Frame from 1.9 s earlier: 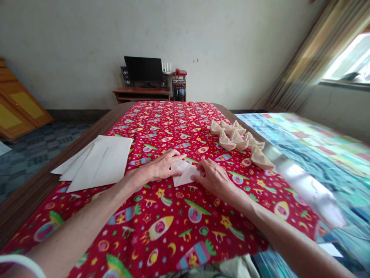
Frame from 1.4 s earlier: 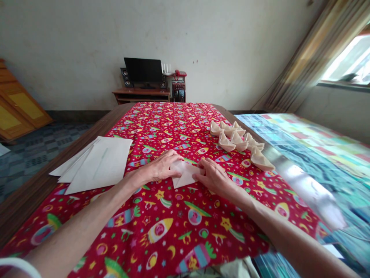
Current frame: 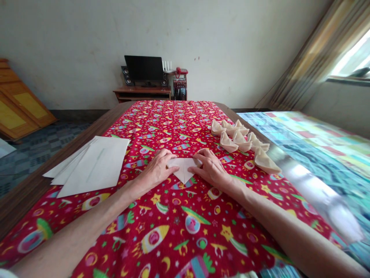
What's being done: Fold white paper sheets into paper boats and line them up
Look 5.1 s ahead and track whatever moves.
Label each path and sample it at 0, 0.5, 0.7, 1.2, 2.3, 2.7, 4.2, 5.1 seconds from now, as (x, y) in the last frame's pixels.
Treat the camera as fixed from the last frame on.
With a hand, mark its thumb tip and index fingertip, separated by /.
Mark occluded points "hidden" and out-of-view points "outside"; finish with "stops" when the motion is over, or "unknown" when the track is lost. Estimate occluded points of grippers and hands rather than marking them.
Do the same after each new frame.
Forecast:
right hand: (190, 169)/(192, 158) (191, 168)/(192, 161) (191, 168)/(191, 163) (192, 167)/(191, 162) (197, 165)/(198, 158) (197, 164)/(196, 157) (198, 164)/(198, 160) (195, 163)/(194, 164)

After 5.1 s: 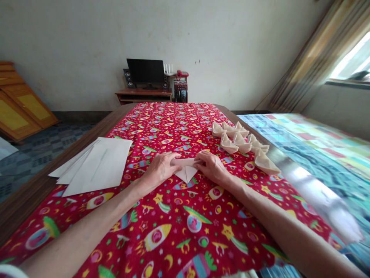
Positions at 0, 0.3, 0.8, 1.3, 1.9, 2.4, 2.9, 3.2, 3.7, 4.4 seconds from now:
folded white paper: (186, 169) (187, 168) (187, 168) (187, 166) (187, 168) (186, 169) (185, 169) (186, 169) (190, 161) (189, 169)
left hand: (180, 166)/(182, 158) (176, 165)/(177, 168) (167, 173)/(178, 173) (193, 185)/(196, 171) (188, 185)/(193, 171) (170, 186)/(175, 171) (179, 163)/(176, 157) (179, 170)/(176, 165) (181, 157)/(184, 159) (180, 176)/(180, 177)
right hand: (196, 164)/(195, 165) (198, 165)/(199, 170) (199, 171)/(200, 173) (201, 172)/(202, 175) (196, 186)/(192, 168) (200, 177)/(195, 173) (197, 172)/(198, 176) (197, 170)/(194, 166) (203, 160)/(201, 160) (202, 176)/(202, 179)

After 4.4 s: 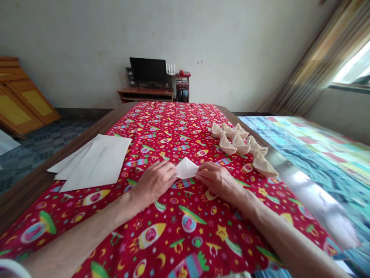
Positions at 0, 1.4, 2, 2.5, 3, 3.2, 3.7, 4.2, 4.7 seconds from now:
folded white paper: (186, 169) (188, 166) (187, 164) (185, 167) (183, 167) (184, 165) (185, 164) (181, 162) (177, 162)
left hand: (177, 176)/(177, 177) (176, 179)/(192, 170) (174, 182)/(193, 172) (161, 183)/(178, 173) (165, 174)/(175, 164) (181, 175)/(187, 169) (182, 168)/(184, 169) (177, 160)/(178, 151) (181, 163)/(184, 152)
right hand: (198, 176)/(199, 179) (198, 166)/(205, 172) (192, 181)/(186, 171) (195, 181)/(190, 176) (192, 175)/(192, 175) (190, 171)/(190, 173) (192, 172)/(190, 171) (188, 166)/(188, 168) (186, 166)/(186, 168)

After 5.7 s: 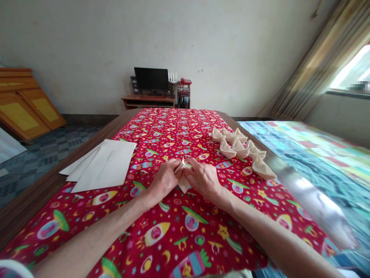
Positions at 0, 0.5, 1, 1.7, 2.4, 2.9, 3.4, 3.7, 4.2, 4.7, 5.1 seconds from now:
left hand: (182, 168)/(182, 174) (179, 175)/(188, 170) (178, 180)/(186, 176) (180, 186)/(185, 187) (174, 184)/(184, 173) (172, 187)/(179, 183) (175, 194)/(186, 194) (174, 186)/(183, 182) (177, 182)/(180, 183) (176, 176)/(174, 180) (176, 175)/(173, 180)
right hand: (188, 171)/(188, 165) (193, 175)/(192, 177) (195, 179)/(192, 178) (195, 186)/(192, 183) (191, 189)/(186, 185) (190, 188)/(187, 184) (191, 187)/(188, 186) (190, 190)/(186, 187) (191, 185)/(190, 188) (191, 177)/(194, 181) (190, 176)/(195, 179)

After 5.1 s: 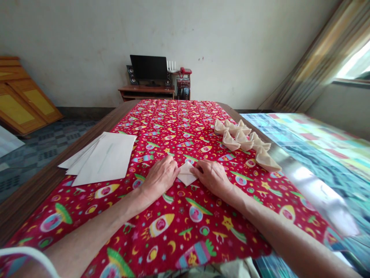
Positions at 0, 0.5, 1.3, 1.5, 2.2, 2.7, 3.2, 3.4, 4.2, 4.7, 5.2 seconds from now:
folded white paper: (187, 174) (189, 174) (187, 174) (187, 174) (187, 173) (187, 168) (190, 166) (191, 169) (196, 168) (195, 168) (194, 165)
left hand: (178, 168)/(175, 172) (180, 177)/(194, 170) (171, 178)/(188, 171) (168, 179)/(183, 172) (175, 169)/(177, 170) (183, 162)/(178, 169) (179, 161)/(187, 159) (180, 171)/(189, 166) (185, 177)/(195, 172) (190, 177)/(192, 173) (186, 170)/(191, 171)
right hand: (193, 168)/(198, 172) (192, 169)/(198, 171) (199, 184)/(186, 176) (202, 185)/(191, 177) (204, 185)/(196, 182) (189, 176)/(189, 163) (196, 163)/(191, 162) (196, 167)/(194, 164) (214, 180)/(198, 178) (205, 176)/(201, 175) (202, 172)/(201, 167)

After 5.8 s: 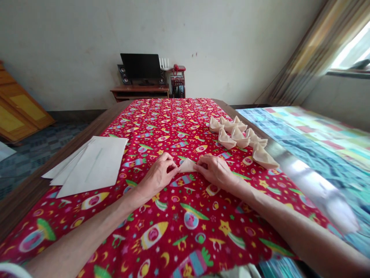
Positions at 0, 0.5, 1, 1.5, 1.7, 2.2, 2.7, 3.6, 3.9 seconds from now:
folded white paper: (187, 166) (187, 166) (189, 165) (189, 166) (189, 166) (188, 167) (184, 164) (181, 164) (181, 169)
left hand: (179, 167)/(177, 171) (180, 167)/(180, 164) (175, 178)/(194, 169) (171, 180)/(192, 169) (168, 179)/(188, 170) (163, 177)/(176, 171) (178, 171)/(186, 162) (178, 166)/(178, 149) (175, 166)/(178, 163)
right hand: (196, 167)/(200, 169) (195, 168)/(200, 168) (195, 167)/(202, 168) (200, 176)/(194, 174) (206, 177)/(197, 174) (205, 176)/(200, 176) (193, 170)/(194, 173) (185, 166)/(186, 165) (189, 168)/(187, 166)

